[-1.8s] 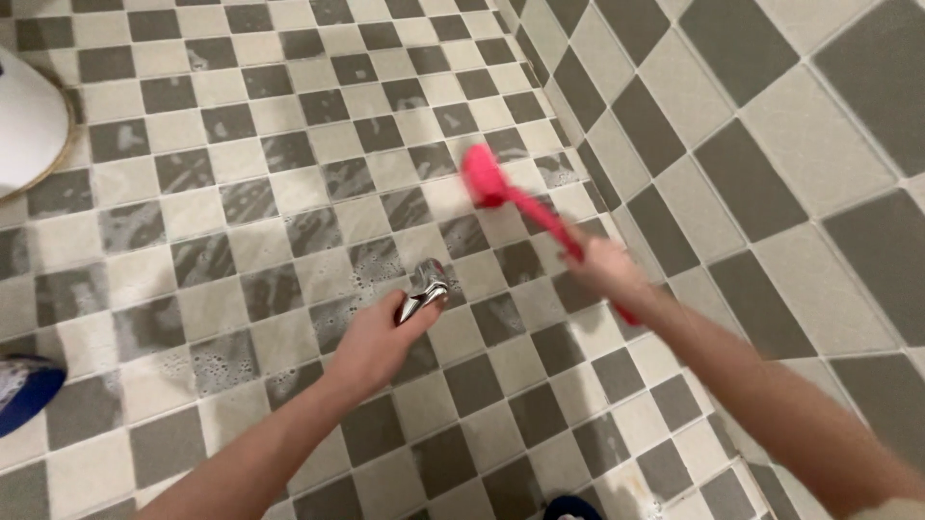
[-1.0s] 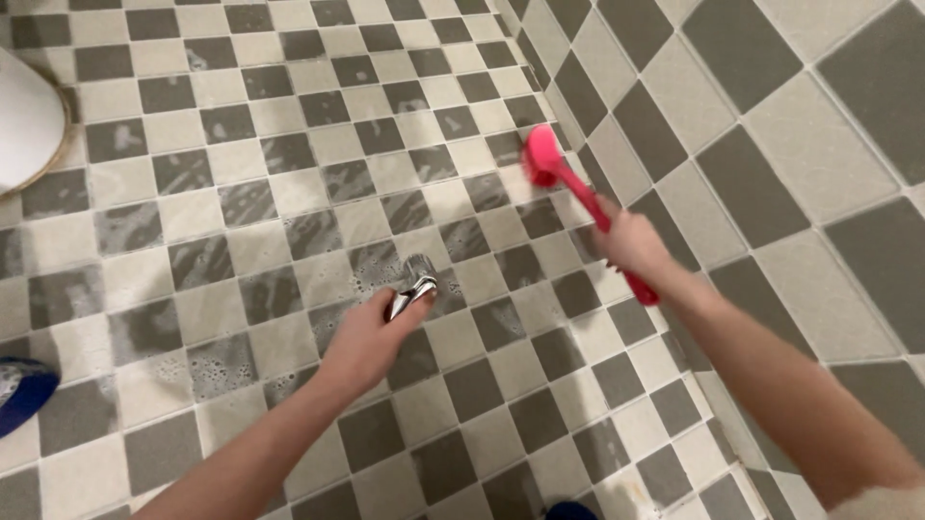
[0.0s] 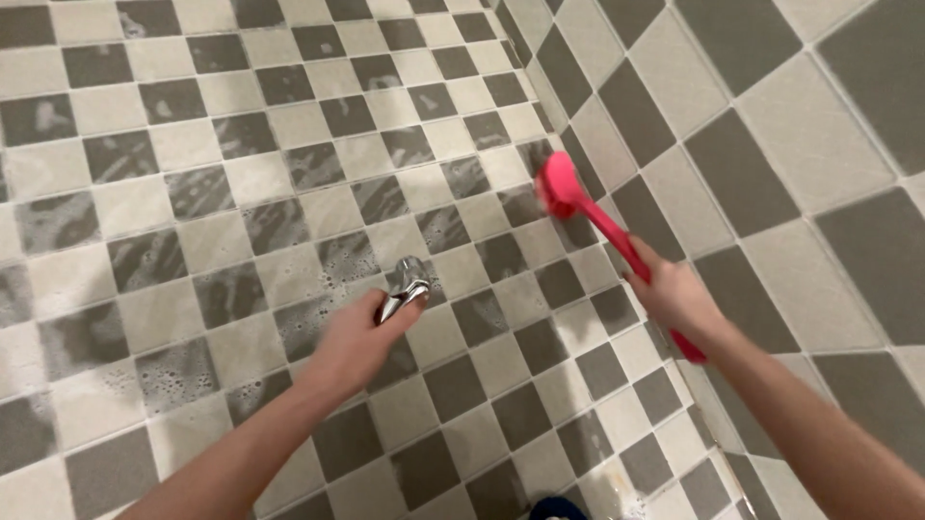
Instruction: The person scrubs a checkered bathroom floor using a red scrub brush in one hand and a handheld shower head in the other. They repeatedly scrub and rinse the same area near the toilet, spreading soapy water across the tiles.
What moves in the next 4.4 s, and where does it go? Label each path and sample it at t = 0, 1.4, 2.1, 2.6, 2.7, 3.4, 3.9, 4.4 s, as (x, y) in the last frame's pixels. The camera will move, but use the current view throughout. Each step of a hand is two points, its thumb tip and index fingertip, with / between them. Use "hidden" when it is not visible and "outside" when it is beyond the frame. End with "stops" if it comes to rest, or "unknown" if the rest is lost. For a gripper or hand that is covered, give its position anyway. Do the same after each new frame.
red scrub brush: (616, 237) (629, 223) (632, 235) (601, 181) (613, 206) (603, 185) (590, 171) (627, 239)
chrome handheld shower head: (406, 290) (426, 295) (428, 297) (423, 298) (423, 294) (420, 297) (415, 290) (418, 286)
left hand: (426, 307)/(395, 331) (453, 320)/(415, 341) (450, 320)/(415, 343) (446, 318)/(411, 343) (446, 320)/(412, 342) (431, 309)/(411, 335) (436, 308)/(401, 333) (437, 301)/(399, 327)
right hand: (618, 290)/(619, 248) (630, 272)/(633, 235) (636, 287)/(635, 246) (601, 227)/(603, 189) (615, 260)/(618, 218) (610, 218)/(614, 180) (591, 217)/(596, 179) (629, 290)/(631, 250)

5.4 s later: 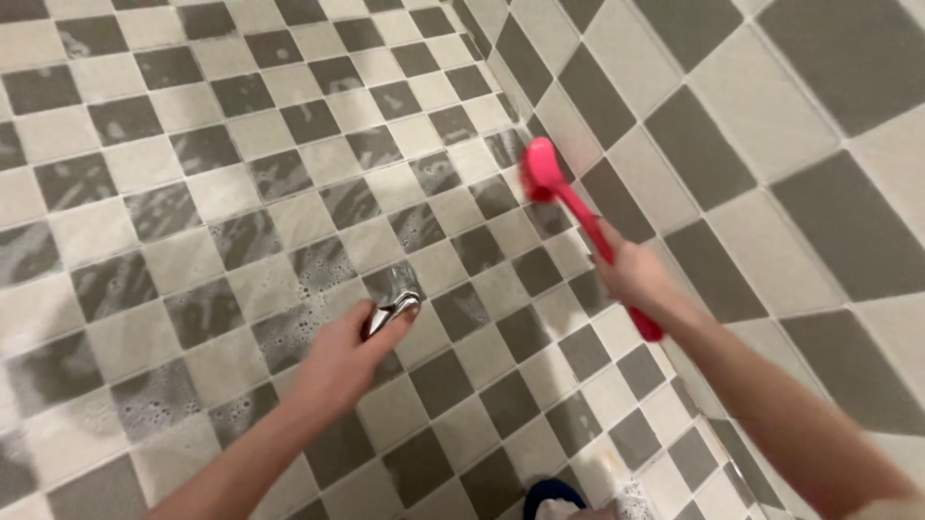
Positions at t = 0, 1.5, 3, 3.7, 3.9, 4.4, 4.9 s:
red scrub brush: (585, 218) (450, 294) (480, 217) (477, 200) (410, 283) (447, 224) (367, 212)
chrome handheld shower head: (396, 303) (330, 332) (303, 346) (283, 353) (278, 352) (219, 389) (146, 419)
left hand: (424, 327)/(389, 351) (360, 356)/(325, 387) (336, 369)/(304, 405) (312, 370)/(281, 407) (312, 370)/(281, 407) (256, 411)/(235, 443) (173, 435)/(164, 472)
right hand: (582, 267)/(588, 231) (481, 348)/(460, 301) (492, 267)/(488, 228) (490, 252)/(485, 210) (441, 344)/(428, 316) (467, 269)/(464, 251) (387, 246)/(374, 208)

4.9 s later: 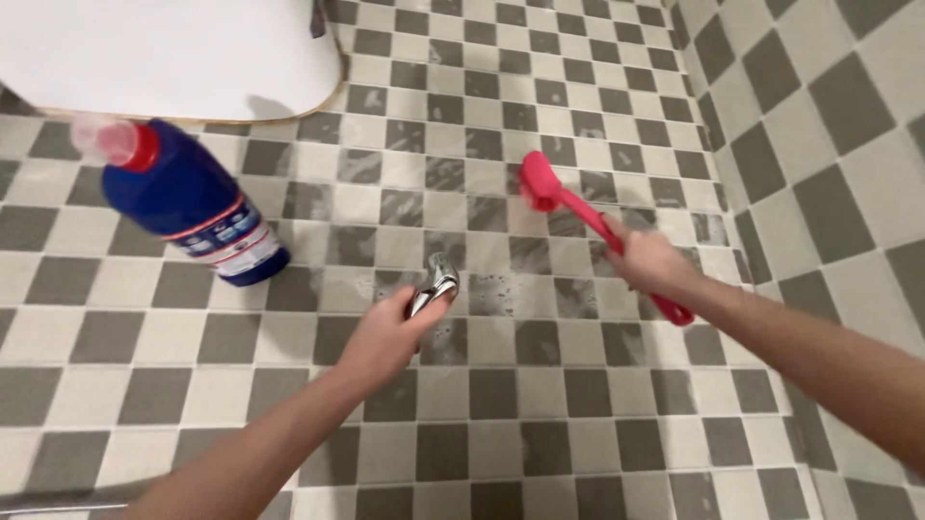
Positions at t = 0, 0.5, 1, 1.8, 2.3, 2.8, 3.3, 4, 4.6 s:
red scrub brush: (597, 224) (551, 235) (500, 271) (520, 215) (509, 214) (501, 235) (536, 283) (580, 247) (601, 262)
chrome handheld shower head: (437, 286) (415, 290) (422, 294) (412, 295) (419, 299) (429, 301) (434, 303) (441, 303) (451, 303)
left hand: (451, 302)/(424, 326) (429, 307)/(409, 328) (441, 309)/(416, 333) (434, 310)/(404, 336) (440, 313)/(408, 336) (446, 315)/(412, 337) (457, 320)/(421, 344) (463, 319)/(428, 342) (472, 325)/(436, 342)
right hand: (604, 255)/(600, 224) (557, 283)/(567, 269) (532, 322)/(515, 290) (527, 262)/(518, 226) (514, 255)/(508, 223) (524, 293)/(520, 273) (573, 337)/(551, 292) (596, 305)/(590, 275) (606, 309)/(616, 309)

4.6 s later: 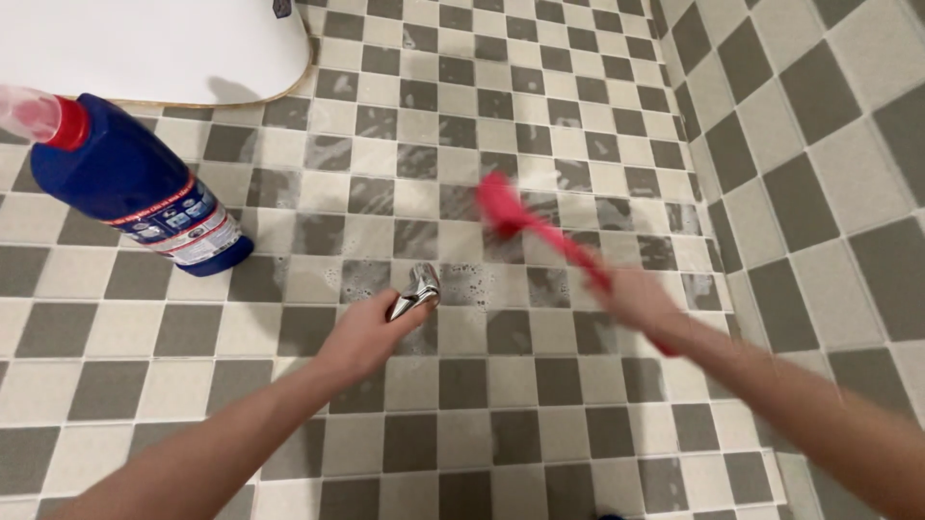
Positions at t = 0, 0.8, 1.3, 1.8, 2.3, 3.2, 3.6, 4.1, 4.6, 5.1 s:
red scrub brush: (572, 251) (649, 227) (615, 218) (538, 247) (516, 246) (524, 196) (449, 267) (442, 255) (444, 208) (457, 177)
chrome handheld shower head: (418, 292) (435, 292) (439, 293) (439, 293) (437, 290) (412, 291) (396, 286) (390, 291) (385, 293) (382, 295)
left hand: (437, 314)/(403, 332) (459, 310)/(423, 332) (464, 308)/(427, 330) (464, 310)/(426, 330) (460, 309)/(428, 328) (435, 311)/(402, 330) (417, 305)/(384, 328) (409, 306)/(375, 330) stops
right hand: (576, 298)/(587, 298) (640, 270)/(647, 233) (614, 251)/(631, 261) (555, 284)/(552, 262) (526, 279)/(529, 282) (528, 235)/(542, 246) (484, 308)/(465, 268) (470, 300)/(447, 253) (448, 259)/(448, 243) (460, 222)/(459, 186)

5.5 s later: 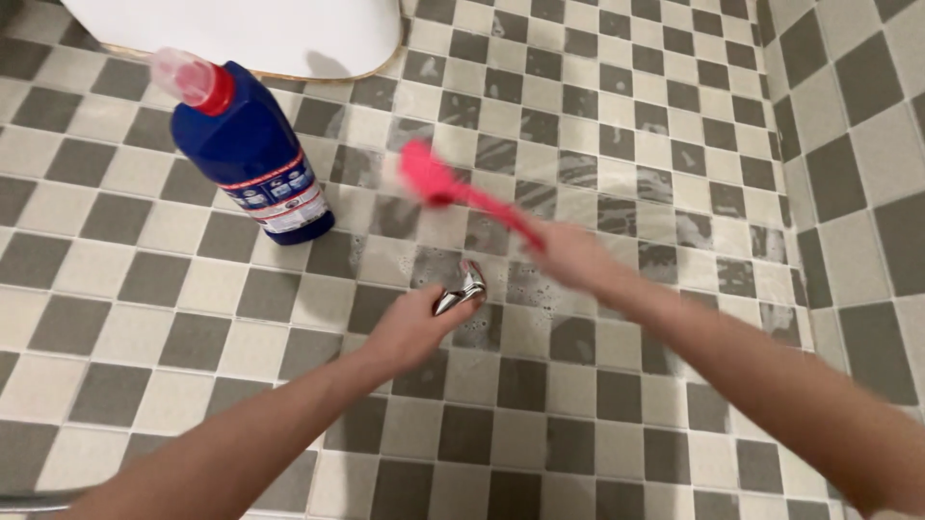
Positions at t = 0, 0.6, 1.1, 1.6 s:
red scrub brush: (504, 215) (586, 242) (575, 295) (625, 304)
chrome handheld shower head: (462, 289) (462, 290) (479, 290) (492, 295)
left hand: (485, 307)/(444, 324) (488, 312)/(448, 328) (500, 310)/(463, 325) (503, 311)/(476, 331)
right hand: (523, 261)/(509, 220) (594, 297)/(592, 272) (610, 352)/(589, 300) (637, 346)/(627, 297)

